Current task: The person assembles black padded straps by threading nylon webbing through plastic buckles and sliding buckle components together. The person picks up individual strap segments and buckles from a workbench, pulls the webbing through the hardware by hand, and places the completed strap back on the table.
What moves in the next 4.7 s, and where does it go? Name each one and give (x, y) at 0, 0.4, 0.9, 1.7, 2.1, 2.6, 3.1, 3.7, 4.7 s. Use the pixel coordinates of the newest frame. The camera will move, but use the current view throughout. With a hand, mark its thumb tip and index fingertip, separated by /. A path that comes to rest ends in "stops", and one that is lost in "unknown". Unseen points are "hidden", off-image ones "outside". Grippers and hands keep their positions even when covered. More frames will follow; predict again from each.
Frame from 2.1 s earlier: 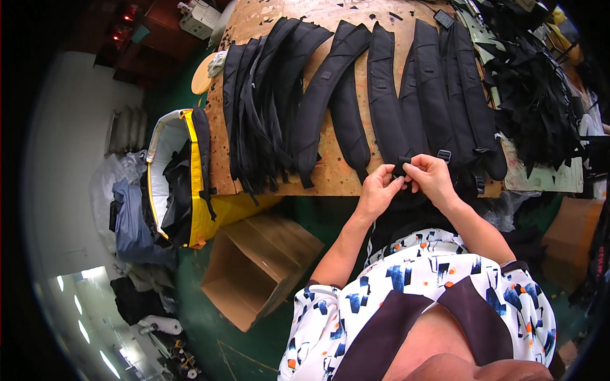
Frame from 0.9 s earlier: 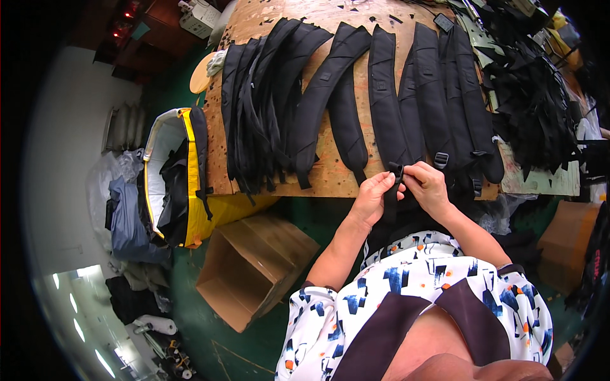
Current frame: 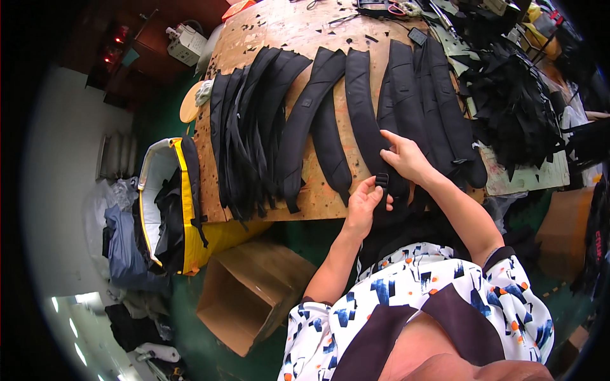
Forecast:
black padded strap: (362, 112) (406, 107) stops
black padded strap: (325, 133) (328, 130) (351, 119) (349, 119) (349, 119) (349, 119) (349, 119) (349, 119) (351, 124)
black plastic buckle: (381, 179) (428, 176) stops
black nylon webbing piece: hidden hidden hidden (431, 173) (411, 178) (395, 178) (386, 176) (370, 171) (358, 214)
left hand: (379, 186)/(381, 177) (341, 160)/(322, 149) (369, 170)/(364, 157) (412, 165)/(421, 157) (409, 187)/(405, 146) (399, 183)/(389, 160) (372, 177)/(369, 161) (344, 167)/(340, 152) (353, 200)/(356, 194)
right hand: (382, 150)/(381, 128) (437, 149)/(443, 133) (518, 117)/(524, 118) (420, 213)/(423, 201) (427, 179)/(426, 168) (404, 178)/(408, 172) (406, 176)/(415, 177) (407, 176)/(408, 171) (373, 188)/(385, 185)

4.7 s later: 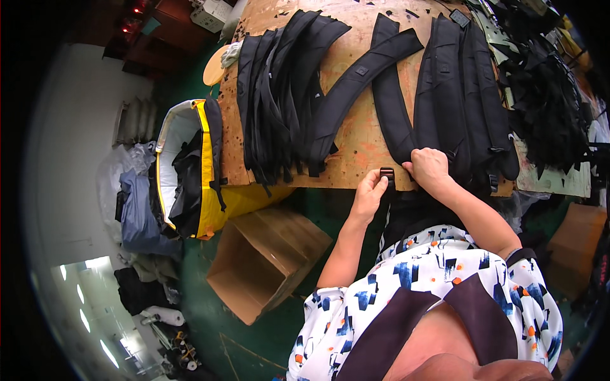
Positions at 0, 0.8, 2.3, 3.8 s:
black plastic buckle: (387, 175) (396, 175) (405, 162) (406, 165)
black nylon webbing piece: (389, 189) (394, 189) (407, 180) (400, 193)
left hand: (386, 174)/(389, 168) (395, 177)/(398, 168) (403, 164)/(400, 152) (404, 167)/(405, 163)
right hand: (406, 165)/(419, 163) (406, 157)/(411, 163) (413, 164)/(420, 169) (418, 168)/(417, 163)

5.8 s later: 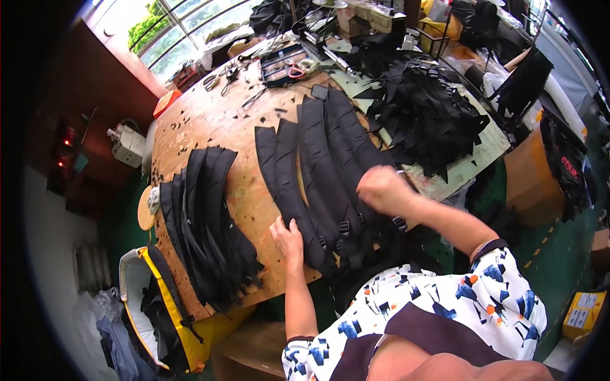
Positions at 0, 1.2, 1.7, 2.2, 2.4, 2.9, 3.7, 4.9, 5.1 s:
black padded strap: (291, 195) hidden hidden hidden hidden hidden (279, 211) stops
black nylon webbing piece: hidden hidden (264, 225) (285, 262) (299, 269) (273, 268) (314, 289) (326, 283) (326, 288)
left hand: (291, 219)/(279, 215) (295, 242)/(290, 239) (268, 237)/(268, 232) (282, 257)/(277, 247) (296, 283)/(298, 269) (251, 283)/(257, 286) (329, 282)/(297, 262) (317, 277)/(322, 271) (318, 277)/(319, 269)

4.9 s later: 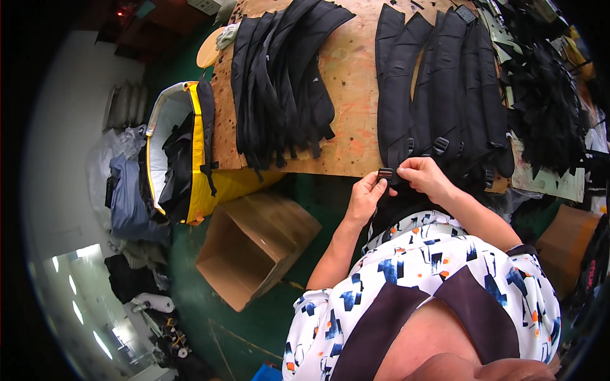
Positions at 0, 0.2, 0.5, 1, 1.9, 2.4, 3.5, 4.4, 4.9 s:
black padded strap: (395, 90) (397, 87) (399, 86) (400, 85) (402, 81) (405, 84) (406, 87) (415, 71) (412, 65)
black plastic buckle: (386, 174) (388, 175) (389, 175) (395, 173) (398, 156) (400, 158) (407, 160) (426, 133) (421, 134)
black nylon webbing piece: (391, 189) (388, 194) hidden hidden (402, 179) (406, 174) (403, 189) (423, 160) hidden
left hand: (386, 177)/(392, 174) (389, 177)/(393, 170) (390, 178)/(392, 169) (394, 175)/(399, 163) (401, 155)/(401, 145) (402, 160)/(398, 148) (409, 162)/(407, 154) (421, 135)/(418, 130) (271, 69)/(249, 74)
right hand: (399, 166)/(400, 171) (401, 158)/(402, 159) (399, 161)/(402, 165) (403, 164)/(405, 166) (412, 160)/(411, 171) (412, 160)/(415, 167) (419, 161)/(420, 158) (432, 162)/(436, 164) (411, 175)/(415, 174)

